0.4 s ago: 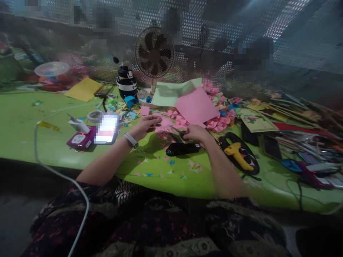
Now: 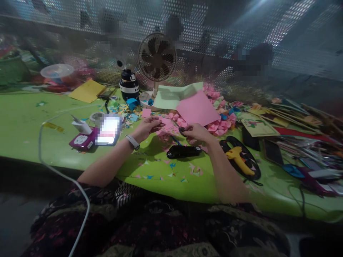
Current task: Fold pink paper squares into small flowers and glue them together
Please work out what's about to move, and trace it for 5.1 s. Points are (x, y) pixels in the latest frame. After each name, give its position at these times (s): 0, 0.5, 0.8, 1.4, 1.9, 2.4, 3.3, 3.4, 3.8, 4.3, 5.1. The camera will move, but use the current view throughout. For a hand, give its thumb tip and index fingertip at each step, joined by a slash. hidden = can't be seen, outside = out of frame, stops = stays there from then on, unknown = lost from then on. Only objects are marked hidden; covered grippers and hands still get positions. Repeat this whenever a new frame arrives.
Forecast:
small pink paper piece: (165, 121) (161, 119) (159, 115) (158, 113) (159, 114) (158, 113) (158, 113) (158, 113) (158, 113) (158, 113) (159, 115)
black-handled scissors: (180, 129) (172, 127) stops
left hand: (162, 121)/(159, 119) (163, 119)/(158, 119) (162, 119)/(159, 119) (160, 116)/(157, 117) (160, 116)/(158, 118) (161, 115)/(158, 117) (161, 114)/(158, 117) (161, 114)/(158, 117) (161, 114)/(158, 118) (161, 115)/(158, 118) (162, 117)/(160, 120)
right hand: (182, 135)/(186, 133) (172, 133)/(177, 131) (170, 132)/(177, 131) (169, 132)/(175, 132) stops

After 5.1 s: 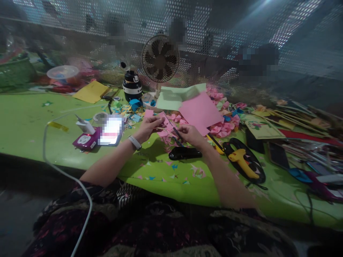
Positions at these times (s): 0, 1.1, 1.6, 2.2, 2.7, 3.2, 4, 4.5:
small pink paper piece: (162, 116) (162, 124) (169, 126) (168, 126) (174, 128) (176, 127) (168, 124) (166, 123)
black-handled scissors: (175, 128) (186, 130) (183, 132) (183, 135) (182, 136) stops
left hand: (165, 118)/(162, 121) (161, 120)/(163, 118) (165, 125)/(167, 122) (168, 129)/(171, 124) (172, 132)/(177, 125) (174, 130)/(173, 130) (167, 125)/(168, 126) (166, 123)/(167, 123)
right hand: (170, 132)/(176, 134) (177, 129)/(183, 132) (184, 135)/(189, 137) (184, 136)/(187, 136) (170, 133)/(175, 137) (177, 124)/(179, 127) (180, 142)/(180, 141) (185, 129)/(185, 128)

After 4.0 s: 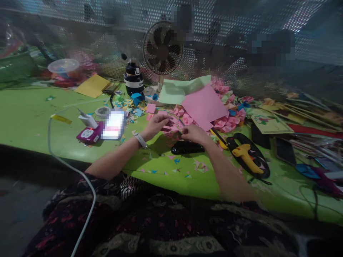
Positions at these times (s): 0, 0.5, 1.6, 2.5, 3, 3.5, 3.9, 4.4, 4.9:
small pink paper piece: (171, 119) (168, 117) (170, 120) (175, 125) (176, 124) stops
dark purple pen: hidden (189, 119) (177, 122) (180, 121) stops
left hand: (170, 119)/(171, 120) (169, 117)/(170, 118) (171, 116)/(171, 120) (175, 125)/(176, 126) (175, 125)/(175, 125) stops
right hand: (183, 136)/(183, 136) (188, 123)/(188, 122) (178, 127)/(178, 123) (177, 120)/(180, 128) (178, 120)/(178, 127) (180, 123)/(182, 129) stops

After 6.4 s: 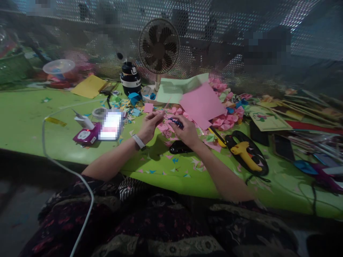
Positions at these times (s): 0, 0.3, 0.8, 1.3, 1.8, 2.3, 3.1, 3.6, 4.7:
left hand: (165, 113)/(160, 118) (166, 113)/(163, 117) (169, 116)/(165, 117) (168, 115)/(165, 117) (168, 115)/(164, 118) (168, 116)/(164, 119) (169, 117)/(166, 117) stops

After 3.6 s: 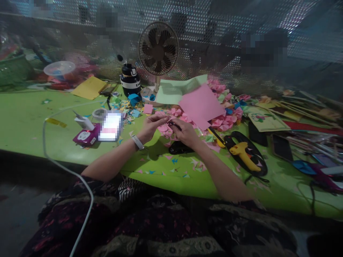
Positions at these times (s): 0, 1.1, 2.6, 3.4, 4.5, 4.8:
small pink paper piece: (169, 120) (170, 117) (162, 114) (171, 120) stops
left hand: (169, 119)/(167, 119) (169, 118)/(166, 119) (162, 111)/(159, 112) (166, 114)/(169, 118) (171, 120)/(170, 120) (171, 122)/(170, 121)
right hand: (169, 126)/(165, 123) (172, 122)/(167, 119) (175, 123)/(175, 120) (171, 123)/(174, 125) (174, 118)/(177, 127) (174, 120)/(176, 129)

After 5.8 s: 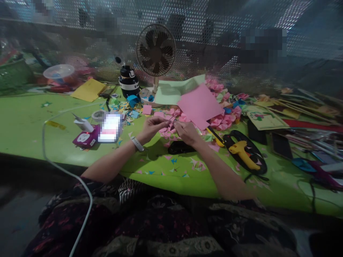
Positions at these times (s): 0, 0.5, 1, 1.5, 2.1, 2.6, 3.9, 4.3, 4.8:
left hand: (171, 123)/(168, 123) (171, 123)/(169, 123) (169, 120)/(166, 119) (167, 119)/(164, 121) (166, 117)/(162, 121) (166, 117)/(163, 119) (166, 117)/(162, 118) (166, 117)/(162, 119) (167, 117)/(165, 117)
right hand: (173, 122)/(172, 132) (173, 123)/(171, 133) (169, 123)/(166, 123) (167, 125)/(166, 124) (166, 125)/(165, 122) (167, 125)/(165, 122) (167, 124)/(166, 124) (167, 125)/(165, 123) (170, 122)/(167, 123)

